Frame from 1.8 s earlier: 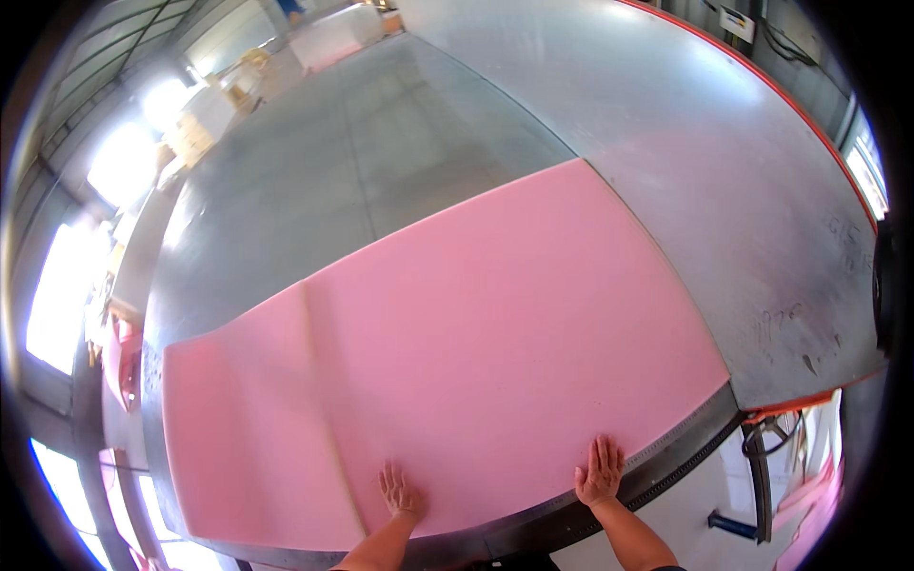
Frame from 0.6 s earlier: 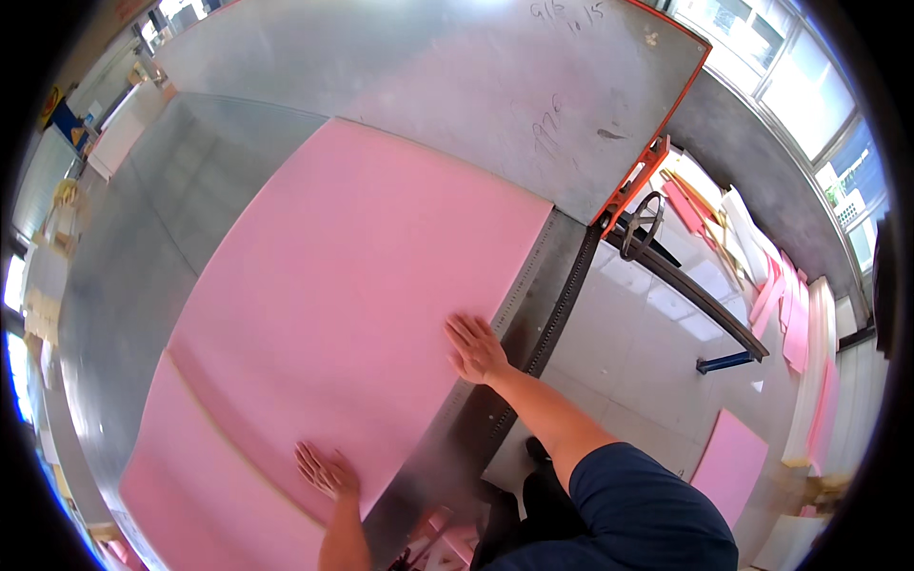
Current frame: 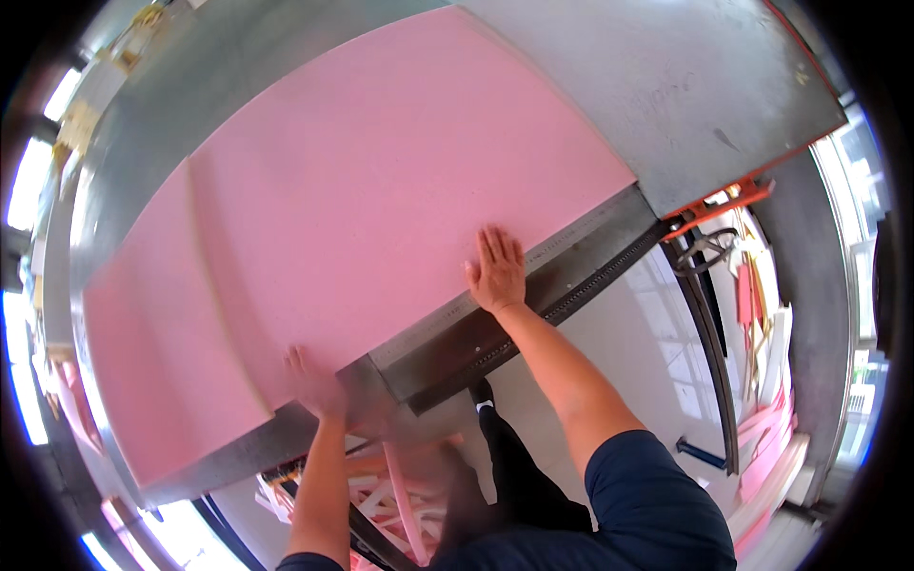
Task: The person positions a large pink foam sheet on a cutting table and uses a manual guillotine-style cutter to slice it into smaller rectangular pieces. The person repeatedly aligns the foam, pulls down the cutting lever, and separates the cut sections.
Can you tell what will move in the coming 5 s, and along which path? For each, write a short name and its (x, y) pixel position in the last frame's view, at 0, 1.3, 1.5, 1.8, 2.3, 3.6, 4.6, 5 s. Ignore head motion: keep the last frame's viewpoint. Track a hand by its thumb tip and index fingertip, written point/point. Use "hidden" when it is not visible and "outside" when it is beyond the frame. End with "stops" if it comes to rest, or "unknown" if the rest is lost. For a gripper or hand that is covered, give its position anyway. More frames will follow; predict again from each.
large pink foam sheet with folded end: (350, 236) (413, 569) outside outside outside outside outside outside
sliding metal cutting table: (214, 79) (192, 569) outside outside outside outside outside outside
left hand: (323, 362)/(303, 345) outside outside outside outside outside outside outside
right hand: (475, 259)/(488, 228) (545, 551)/(562, 537) (593, 547)/(613, 537) (594, 540)/(614, 532) (605, 538)/(625, 527) (590, 550)/(612, 539) (588, 552)/(609, 541) (583, 558)/(606, 545)

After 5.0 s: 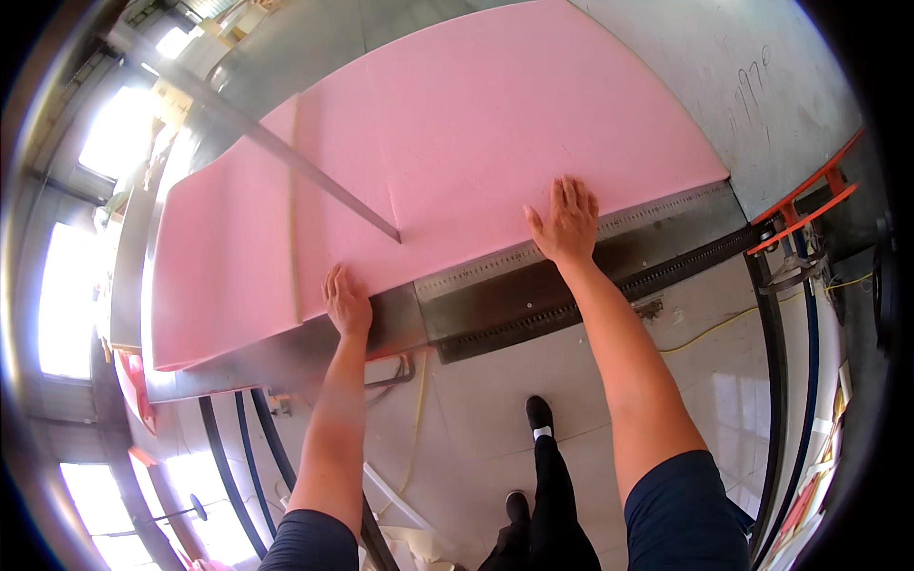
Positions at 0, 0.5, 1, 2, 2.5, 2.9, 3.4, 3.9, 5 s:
large pink foam sheet with folded end: (407, 171) (427, 166) (415, 173) (392, 187) (395, 209) (403, 246) (435, 264) (407, 267) (312, 328)
sliding metal cutting table: (321, 36) (328, 30) (345, 15) (321, 32) (274, 49) (303, 51) (353, 35) (272, 71) (350, 74)
left hand: (356, 285)/(344, 270) (419, 382)/(408, 376) (422, 394)/(414, 392) (452, 403)/(439, 391) (484, 433)/(474, 407) (474, 472)/(471, 451) (477, 495)/(462, 473) (438, 487)/(431, 479) (265, 464)/(272, 462)

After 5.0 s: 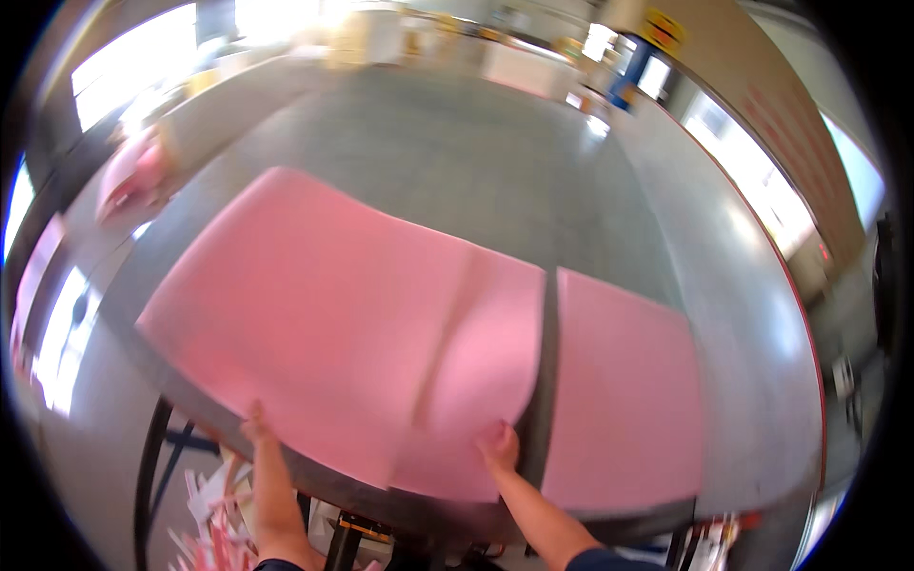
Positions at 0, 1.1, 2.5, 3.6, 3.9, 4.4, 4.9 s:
large pink foam sheet with folded end: (357, 328) (591, 363) stops
square pink foam piece: (626, 393) (662, 401) (717, 347) (607, 426) (605, 425) (613, 396) (612, 401)
left hand: (262, 402)/(263, 404) (602, 452)/(599, 434) (357, 268)/(311, 249) (531, 407)/(522, 405) (518, 441)/(509, 429) (529, 379)/(521, 360) (537, 381)/(531, 360)
right hand: (480, 441)/(507, 425) (623, 496)/(655, 472) unknown

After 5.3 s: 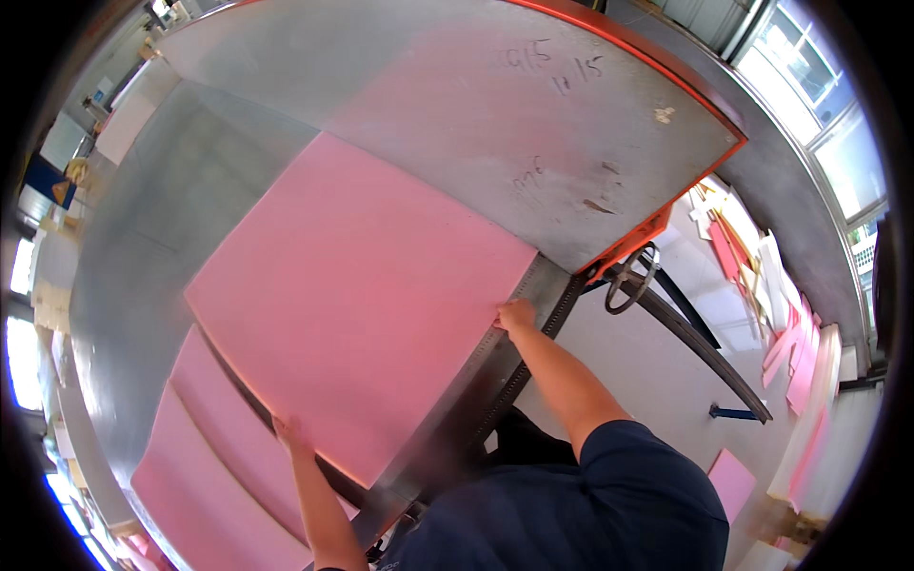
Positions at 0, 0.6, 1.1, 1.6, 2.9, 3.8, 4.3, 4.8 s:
square pink foam piece: (360, 300) (374, 307) (359, 302) (539, 245) stops
metal guide fence with orange frame: (478, 114) (478, 114) (478, 114) (478, 114) (548, 157) (541, 171) (574, 233) (245, 95)
metal handwheel: (631, 278) (631, 278) (631, 278) (619, 279) (620, 285) (619, 288) (614, 305) (615, 257)
left hand: (293, 417)/(277, 406) (325, 425)/(313, 422) (317, 437)/(319, 440) (519, 61)/(495, 37) (704, 68)/(668, 73) (715, 76)/(692, 87) (716, 81)/(688, 84) (524, 161)/(518, 137)
right hand: (495, 307)/(494, 311) (526, 327)/(527, 334) (665, 245)/(671, 253) (628, 239)/(629, 246) (638, 248)/(638, 254) (586, 217)/(588, 219) (572, 225)/(577, 228) (677, 211)/(669, 209)

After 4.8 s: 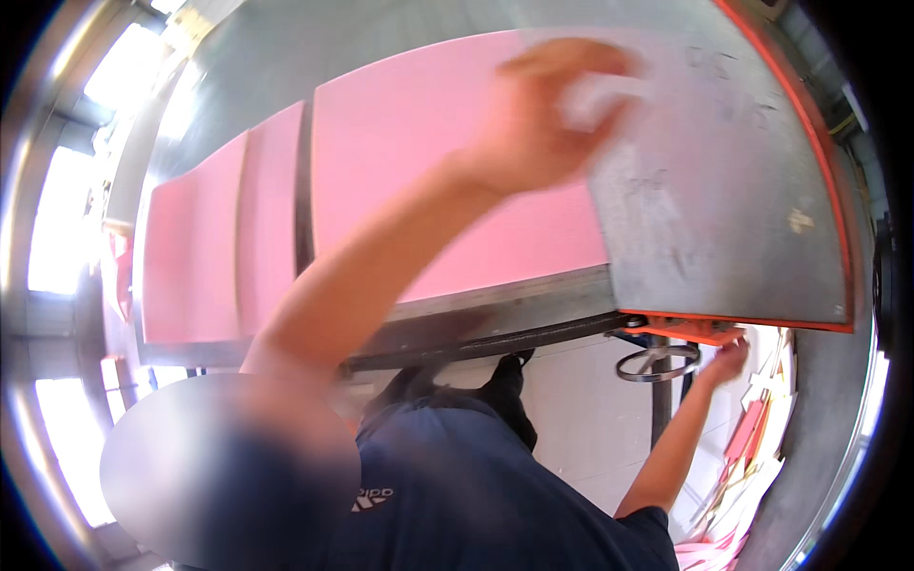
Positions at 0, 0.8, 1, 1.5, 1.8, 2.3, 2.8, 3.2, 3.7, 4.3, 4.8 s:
square pink foam piece: (421, 136) (327, 133) (322, 96) (309, 75) (309, 82) (290, 83) (285, 96) (296, 105) (324, 110) (342, 111) (330, 116)
sliding metal cutting table: (307, 50) (307, 50) (301, 29) (278, 18) (269, 24) (262, 27) (263, 34) (270, 41) stops
left hand: (610, 101)/(615, 71) (331, 254)/(328, 254) (309, 212)/(306, 197) (295, 188)/(295, 177) (300, 190)/(299, 178) (299, 183)/(297, 173) (294, 179)/(293, 168) (293, 176)/(293, 166) (291, 175)/(290, 165) (289, 223)/(287, 214) unknown
right hand: (741, 347)/(736, 339) (421, 258)/(433, 234) (384, 241)/(398, 216) (366, 205)/(380, 184) unknown

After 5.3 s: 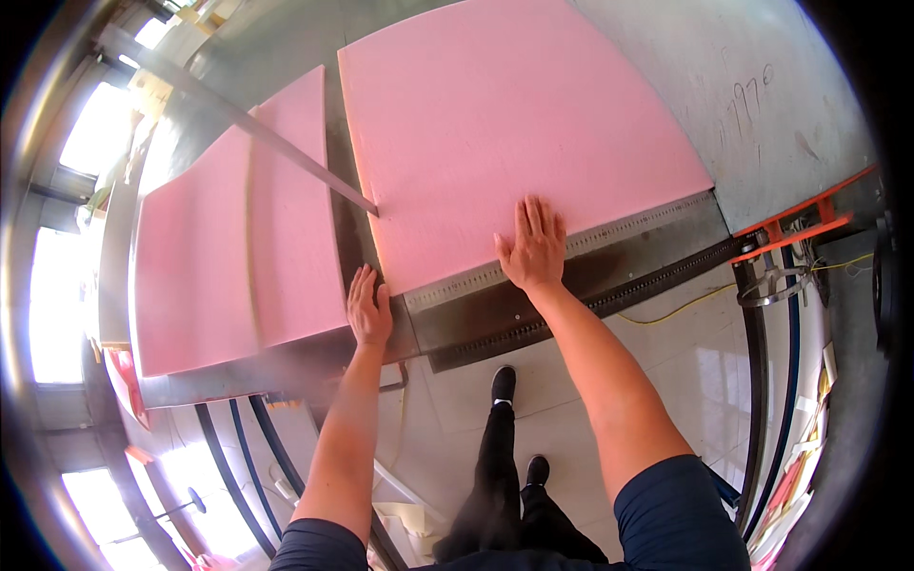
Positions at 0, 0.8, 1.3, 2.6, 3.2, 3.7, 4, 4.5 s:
square pink foam piece: (507, 128) (520, 138) (508, 126) (503, 107) (528, 128) (550, 154) (560, 189) (561, 194)
sliding metal cutting table: (300, 36) (291, 45) (301, 12) (284, 9) (264, 26) (229, 53) (237, 64) (249, 50)
left hand: (382, 286)/(374, 273) (389, 370)/(386, 366) (409, 378)/(400, 385) (424, 383)/(416, 377) (465, 406)/(449, 381) (483, 448)/(482, 424) (486, 464)/(486, 445) (481, 432)/(472, 425)
right hand: (504, 236)/(526, 202) (500, 225)/(525, 193) (509, 241)/(531, 206) (519, 253)/(538, 218) (545, 285)/(563, 249) (584, 322)/(602, 289) (580, 361)/(602, 327) (620, 346)/(629, 340)

